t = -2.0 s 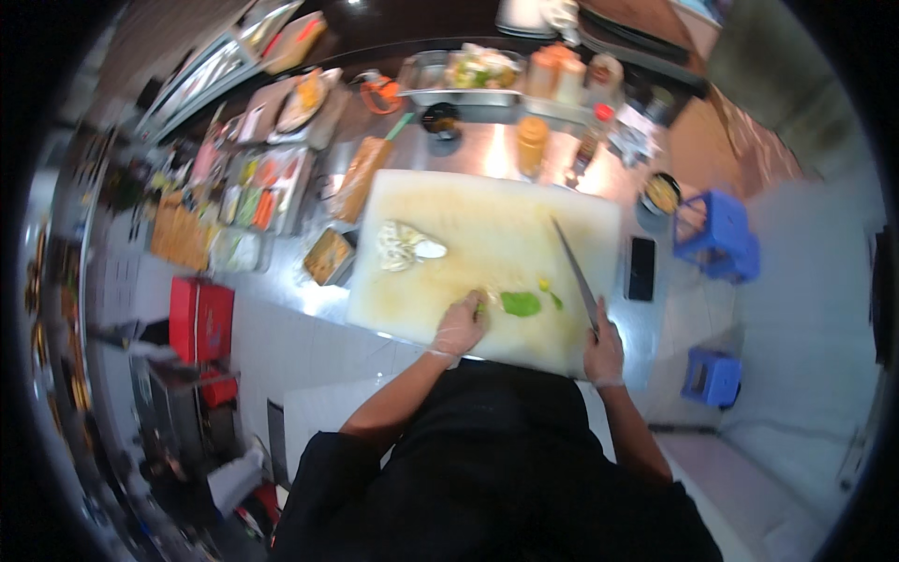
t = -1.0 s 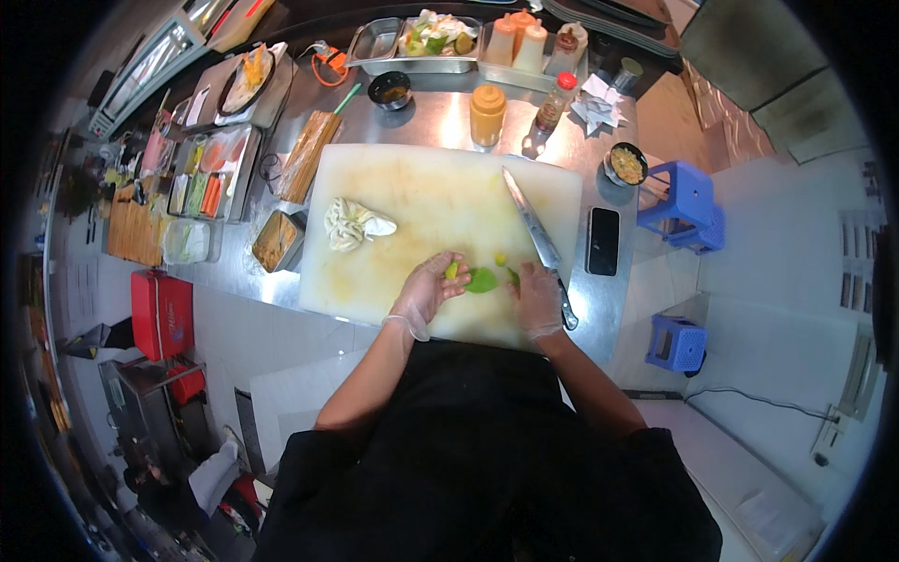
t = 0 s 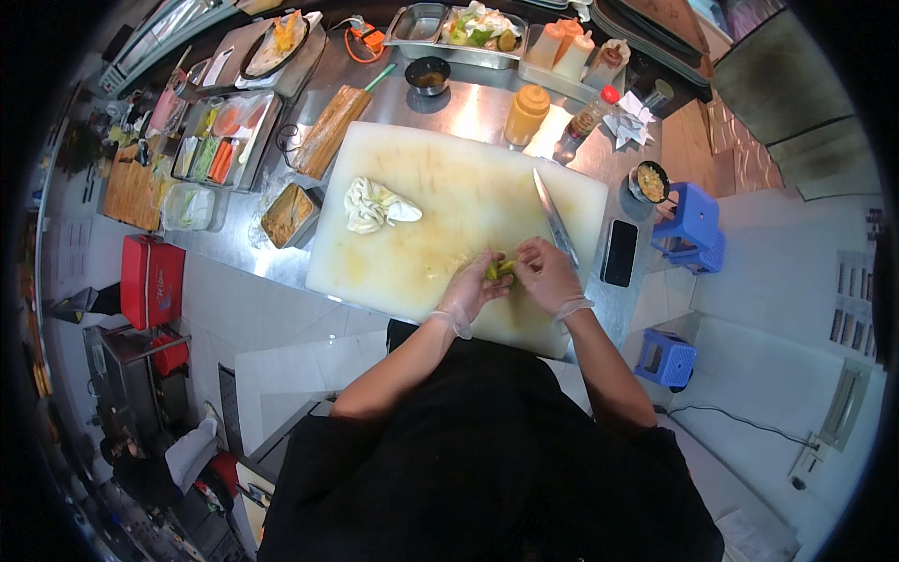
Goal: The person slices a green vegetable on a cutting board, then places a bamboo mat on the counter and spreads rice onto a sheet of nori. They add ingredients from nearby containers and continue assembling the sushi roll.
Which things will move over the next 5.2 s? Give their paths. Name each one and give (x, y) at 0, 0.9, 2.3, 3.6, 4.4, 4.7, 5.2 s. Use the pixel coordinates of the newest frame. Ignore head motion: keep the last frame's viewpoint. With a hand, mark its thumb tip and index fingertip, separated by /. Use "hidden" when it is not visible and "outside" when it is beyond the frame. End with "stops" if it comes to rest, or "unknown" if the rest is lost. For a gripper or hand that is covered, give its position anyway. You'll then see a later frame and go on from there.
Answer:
small green vegetable scraps: (497, 270) (450, 253) (453, 275) (488, 316) (496, 322) stops
left hand: (487, 251)/(503, 258) (446, 238)/(456, 242) (450, 256)/(459, 261) (491, 300)/(496, 307) (500, 309)/(506, 316) stops
right hand: (521, 265)/(522, 253) (524, 266)/(518, 251) (525, 337)/(533, 316) (529, 350)/(530, 342) (534, 359)/(533, 350) (529, 355)/(531, 347) (526, 353)/(529, 347)

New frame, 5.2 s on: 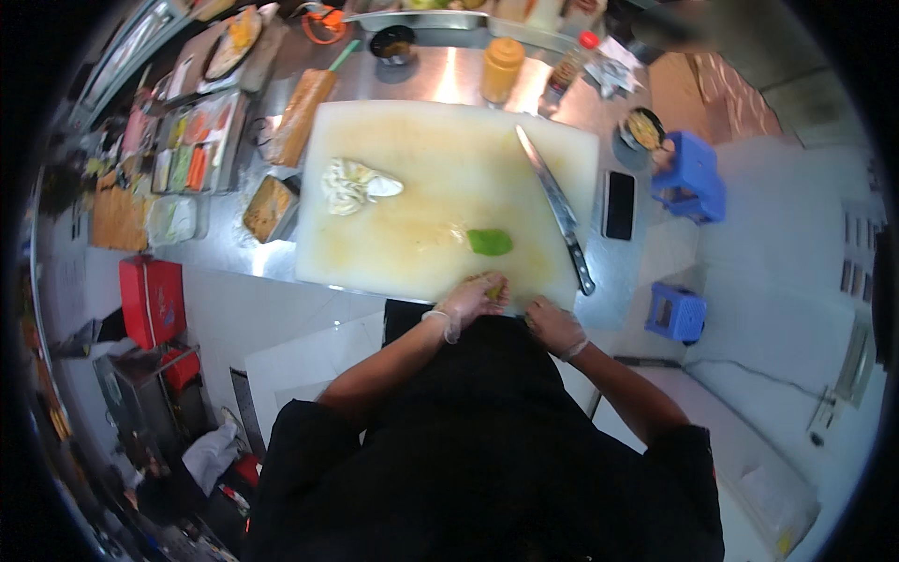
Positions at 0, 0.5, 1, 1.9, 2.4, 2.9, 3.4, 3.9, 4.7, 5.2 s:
small green vegetable scraps: (496, 292) (452, 244) hidden hidden hidden hidden hidden hidden hidden hidden
crumpled white cloth: (355, 185) (355, 185) (355, 185) (357, 176) (379, 180) (411, 185) (454, 81) (438, 84) stops
plastic-wrapped bamboo mat: (302, 118) (302, 118) (302, 118) (302, 118) (302, 118) (302, 118) (315, 100) (296, 100) (341, 135) (374, 179)
left hand: (499, 275)/(507, 282) (446, 218)/(466, 221) (181, 136)/(192, 140) (348, 182)/(359, 152) (385, 194)/(380, 167) (413, 217)/(390, 166) (311, 117)/(303, 107) (290, 102)/(296, 97) (318, 154)/(322, 141) (365, 192)/(371, 188)
right hand: (530, 321)/(532, 315) (452, 258)/(438, 231) (371, 197)/(371, 169) (357, 162)/(361, 162) (388, 176)/(391, 170) (398, 179)/(403, 181) (450, 94)/(466, 69) (349, 97)/(366, 92) (372, 121)/(383, 110) (395, 156)/(400, 146)

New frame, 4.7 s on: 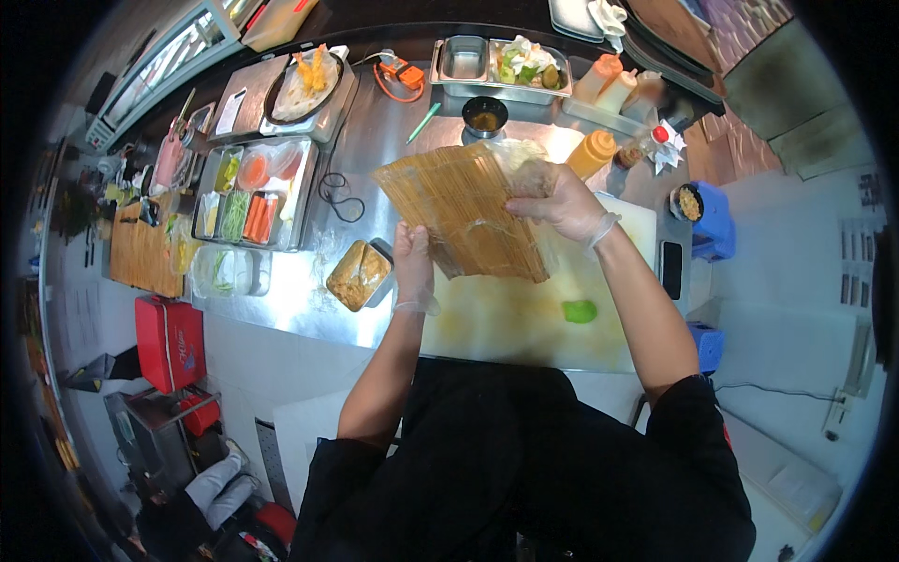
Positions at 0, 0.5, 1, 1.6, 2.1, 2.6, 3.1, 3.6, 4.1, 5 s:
plastic-wrapped bamboo mat: (464, 214) (458, 246) (456, 241) (472, 259) (474, 260) (338, 109) stops
round plate of tempura shrimp: (306, 87) (306, 87) (306, 87) (306, 87) (306, 87) (306, 87) (306, 87) (330, 93) (389, 135) (360, 124)
white box lid with blue handle: hidden hidden hidden hidden hidden (308, 110) (308, 110) (308, 110) (308, 110) (301, 65)
left hand: (421, 225)/(421, 211) (449, 260)/(452, 256) (455, 279)/(457, 272) (427, 289)/(421, 271) (468, 296)/(468, 261) (248, 154)/(244, 152) (224, 121)/(234, 119) (240, 141)/(244, 143) (307, 141)/(304, 126) (296, 83)/(296, 69)
right hand: (507, 207)/(514, 197) (486, 229)/(489, 218) (505, 231)/(507, 221) (476, 311)/(469, 291) (496, 273)/(497, 260) (413, 177)/(415, 172) (260, 151)/(264, 148) (359, 99)/(375, 100) (419, 151)/(429, 156) (307, 119)/(311, 107)

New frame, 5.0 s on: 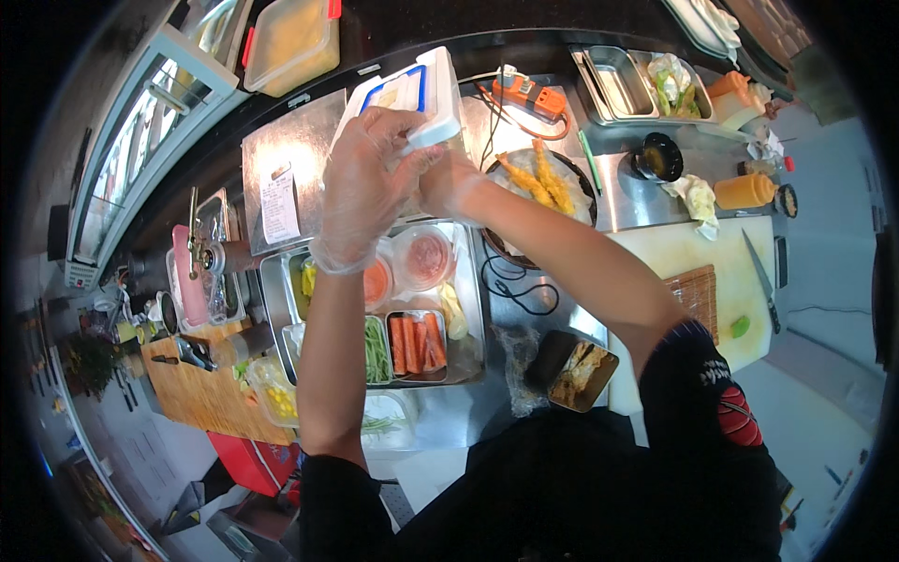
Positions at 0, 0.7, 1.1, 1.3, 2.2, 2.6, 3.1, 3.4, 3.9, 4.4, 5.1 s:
left hand: (432, 150)/(421, 123) (425, 177)/(415, 144) (421, 178)/(415, 142) (421, 176)/(417, 142) (417, 176)/(409, 141) (420, 177)/(414, 146) (404, 180)/(394, 147) (411, 176)/(403, 151) (401, 179)/(395, 154) (413, 178)/(405, 149) (422, 180)/(414, 152)
right hand: (415, 190)/(407, 169) (387, 156)/(383, 141) (387, 178)/(382, 160) (383, 167)/(378, 149) (382, 169)/(379, 149) (376, 184)/(372, 161) (372, 179)/(367, 156) (378, 183)/(375, 158) (389, 175)/(390, 149) (379, 186)/(378, 170) (371, 169)/(375, 155)

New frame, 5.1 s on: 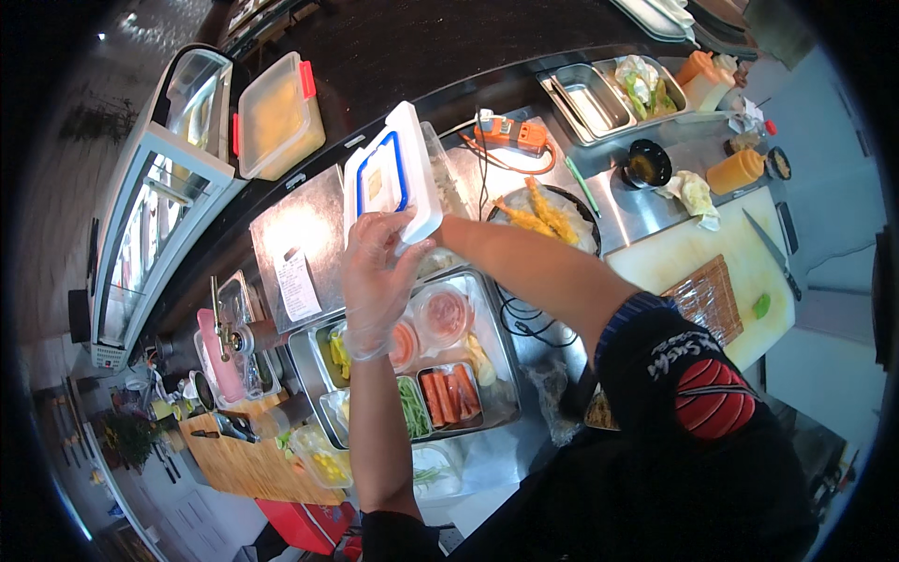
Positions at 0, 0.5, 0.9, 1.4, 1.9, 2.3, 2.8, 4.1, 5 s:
white box lid with blue handle: (389, 180) (383, 171) (379, 178) (378, 173) (377, 172) (381, 172) (372, 177) (398, 199) (397, 212)
ball of white rice: hidden hidden hidden hidden hidden hidden hidden (525, 227) (459, 353)
left hand: (426, 243)/(413, 218) (418, 231)/(403, 211) (413, 234)/(399, 212) (410, 230)/(396, 211) (406, 230)/(394, 211) (410, 233)/(396, 206) (411, 242)/(396, 217) (448, 262)/(439, 242) (428, 341)/(437, 312)
right hand: (378, 234)/(379, 219) (373, 231)/(378, 217) (371, 230)/(378, 224) (374, 253)/(371, 231) (371, 252)/(370, 230) (377, 249)/(377, 229) (381, 238)/(383, 220) (522, 179)/(502, 196) (451, 383)/(426, 323)

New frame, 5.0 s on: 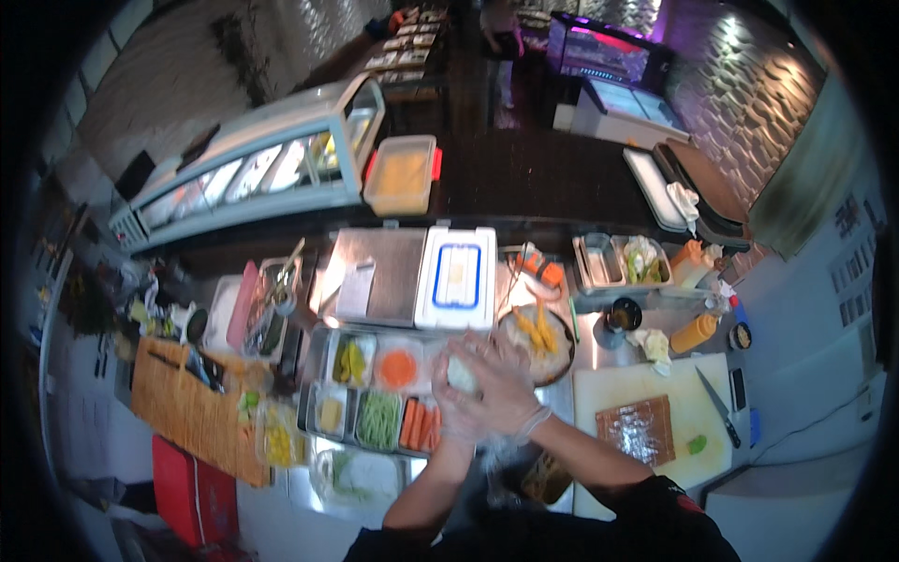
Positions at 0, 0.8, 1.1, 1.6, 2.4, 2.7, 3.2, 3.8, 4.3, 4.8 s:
ball of white rice: (462, 374) (511, 360) (516, 328) (519, 329) hidden hidden (412, 281) (396, 290) hidden hidden
steel box lid with paper ticket: (368, 277) (368, 277) (368, 277) (368, 277) (360, 252) (357, 254) (357, 242) (361, 244) (363, 232) (356, 262)
dark green nori sheet: hidden hidden hidden hidden hidden hidden (353, 280) (359, 285) (427, 333) (517, 370)
left hand: (443, 360)/(457, 346) (402, 328)/(383, 314) (480, 342)/(482, 317) (379, 316)/(374, 316) (311, 271)/(325, 267) (307, 269)/(322, 269) (308, 248)/(321, 250) (338, 284)/(308, 244) (343, 270)/(305, 236) (340, 269)/(331, 237)
right hand: (452, 386)/(455, 340) (518, 336)/(501, 337) (529, 304)/(510, 305) (530, 307)/(507, 307) (350, 286)/(349, 268) (350, 279)/(352, 260) (406, 257)/(405, 256) (394, 247)/(377, 252) (454, 320)/(431, 318) (516, 350)/(493, 338)

